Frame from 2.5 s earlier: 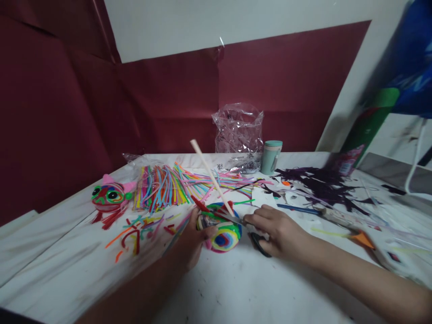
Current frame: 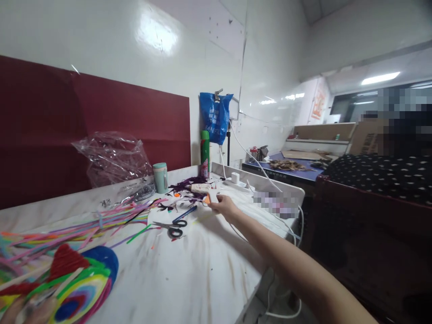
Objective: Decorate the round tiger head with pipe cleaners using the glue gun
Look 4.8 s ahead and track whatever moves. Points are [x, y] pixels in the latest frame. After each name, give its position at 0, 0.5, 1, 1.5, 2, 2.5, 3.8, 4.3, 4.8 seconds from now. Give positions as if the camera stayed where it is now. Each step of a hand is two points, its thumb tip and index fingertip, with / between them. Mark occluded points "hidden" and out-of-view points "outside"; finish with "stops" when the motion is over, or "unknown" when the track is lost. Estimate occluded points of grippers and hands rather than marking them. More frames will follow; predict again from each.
round multicolored tiger head with red ears: hidden [68, 297] [85, 298] [86, 299] [84, 298] [82, 297] [79, 297] [71, 295] [77, 296]
white hot glue gun: [205, 191] [151, 233] [148, 264] [148, 268] [150, 266] [149, 264] [152, 262] [179, 209] [183, 212]
pale cream pipe cleaner: hidden [1, 301] [53, 288] [44, 288] [35, 289] [25, 289] [27, 286] [20, 289] [38, 292]
right hand: [208, 202]/[210, 202] [152, 256]/[144, 258] [150, 286]/[146, 291] [150, 290]/[146, 297] [151, 288]/[152, 297] [150, 284]/[154, 294] [149, 283]/[154, 292] [176, 220]/[177, 221] unknown

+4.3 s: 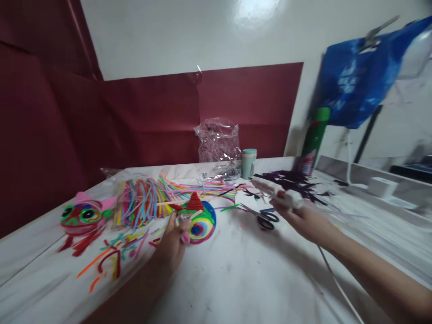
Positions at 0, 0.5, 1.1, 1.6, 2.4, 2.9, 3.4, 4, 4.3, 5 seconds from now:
round multicolored tiger head with red ears: [197, 222] [200, 225] [204, 235] [204, 234] [210, 239] [209, 242] [210, 242] [210, 238] stops
white hot glue gun: [282, 195] [287, 200] [293, 205] stops
pale cream pipe cleaner: [178, 205] [186, 211] [199, 222] [200, 221] [206, 233] [198, 230] [199, 219] [204, 220] [201, 226] [201, 227]
left hand: [191, 221]/[182, 205] [192, 223]/[183, 207] [200, 232]/[190, 207] [201, 232]/[191, 207] [210, 235]/[201, 217] [216, 237]/[201, 220] [215, 239]/[202, 220] [216, 241]/[201, 220] [213, 236]/[199, 218] [214, 238]/[200, 217]

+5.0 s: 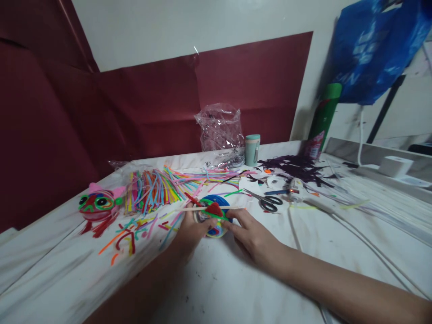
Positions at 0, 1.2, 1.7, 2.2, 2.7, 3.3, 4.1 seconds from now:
pale cream pipe cleaner: [205, 209] [210, 212] [207, 211] [210, 206] [217, 208] [217, 207] [213, 208]
left hand: [217, 218]/[203, 201] [227, 226]/[210, 203] [225, 224]/[208, 205] [216, 212]/[203, 200] [215, 207]/[209, 201] [220, 214]/[208, 204] [211, 213]/[202, 203]
right hand: [232, 232]/[217, 224] [234, 227]/[238, 224] [236, 214]/[234, 214] [240, 213]/[233, 205] [236, 212]/[240, 212] [237, 208]/[238, 211] [236, 214]/[239, 222]

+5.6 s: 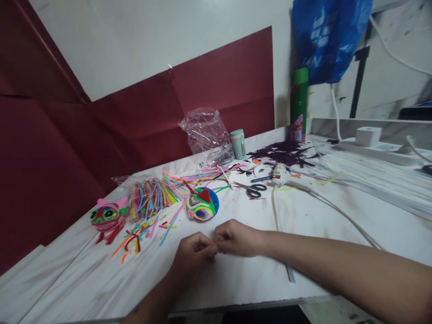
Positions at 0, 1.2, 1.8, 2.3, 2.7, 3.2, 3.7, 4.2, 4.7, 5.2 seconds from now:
round multicolored tiger head with red ears: [202, 204] [202, 204] [202, 204] [211, 208] [209, 209] [209, 207] [204, 205] [207, 206] stops
pale cream pipe cleaner: [200, 204] [200, 204] [200, 204] hidden hidden hidden hidden hidden [224, 186] [223, 186]
left hand: [217, 246]/[211, 253] [211, 239]/[209, 252] [183, 199]/[184, 202] [202, 209]/[199, 198] [202, 209]/[197, 200] [212, 218]/[198, 198] [202, 210]/[196, 197] [202, 206]/[200, 196] [172, 200]/[181, 198] [174, 199]/[182, 199]
right hand: [216, 249]/[222, 252] [208, 245]/[220, 244] [213, 216]/[218, 209] [216, 206]/[217, 201] [214, 211]/[216, 202] [218, 205]/[217, 202] [217, 204]/[217, 199] [219, 203]/[226, 208] [225, 190]/[234, 200] [225, 190]/[235, 202]

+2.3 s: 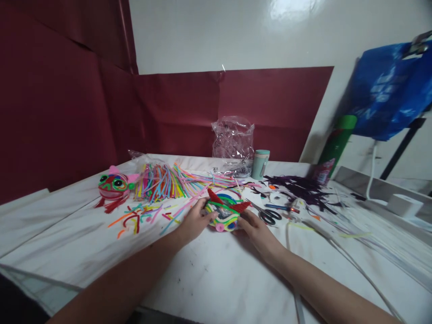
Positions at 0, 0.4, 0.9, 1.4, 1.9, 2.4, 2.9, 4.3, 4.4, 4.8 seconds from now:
left hand: [218, 212]/[215, 200] [219, 212]/[213, 201] [225, 225]/[213, 199] [218, 213]/[211, 197] [219, 209]/[215, 198] [188, 192]/[194, 193] [192, 192]/[196, 194] [193, 188]/[191, 187] [194, 188]/[192, 187] [193, 190]/[193, 189]
right hand: [234, 215]/[232, 209] [231, 219]/[230, 210] [236, 214]/[233, 211] [238, 213]/[235, 208] [240, 213]/[242, 221] [250, 202]/[252, 215] [248, 202]/[252, 218] [281, 245]/[286, 253] [292, 253]/[296, 262] [328, 253]/[332, 264]

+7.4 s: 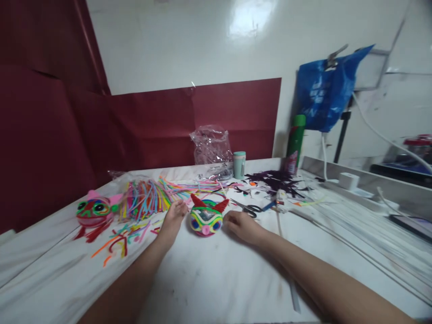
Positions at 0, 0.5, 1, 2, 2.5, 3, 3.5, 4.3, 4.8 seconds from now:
black-handled scissors: [248, 209] [248, 209] [248, 209] [248, 209] [248, 209] [248, 209] [245, 203] [263, 221] [263, 245]
pale cream pipe cleaner: hidden hidden [229, 202] [227, 202] [235, 223] [248, 279] [224, 243] [234, 220] [246, 232]
left hand: [187, 206]/[184, 203] [205, 227]/[200, 206] [204, 225]/[200, 207] [202, 220]/[195, 205] [217, 245]/[217, 232] [241, 275]/[235, 286] [225, 243]/[220, 261] [235, 217]/[234, 224] [248, 235]/[248, 250]
right hand: [229, 225]/[224, 226] [227, 230]/[222, 231] [236, 209]/[235, 214] [230, 199]/[232, 196] [250, 227]/[260, 238] [262, 291]/[275, 307] [243, 208]/[243, 202] [260, 233]/[255, 219] [262, 260]/[256, 243]

